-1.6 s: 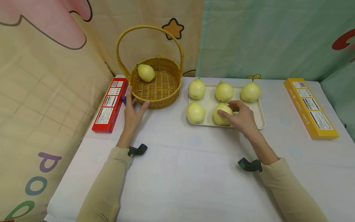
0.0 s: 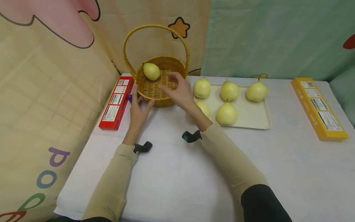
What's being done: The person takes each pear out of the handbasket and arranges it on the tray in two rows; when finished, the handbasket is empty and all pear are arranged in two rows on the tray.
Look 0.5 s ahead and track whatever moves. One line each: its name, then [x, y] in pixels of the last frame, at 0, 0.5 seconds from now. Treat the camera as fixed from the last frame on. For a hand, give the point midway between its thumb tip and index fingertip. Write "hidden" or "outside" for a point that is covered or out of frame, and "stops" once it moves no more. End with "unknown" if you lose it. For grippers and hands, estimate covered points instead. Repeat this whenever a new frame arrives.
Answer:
right hand: [162, 79] [155, 70]

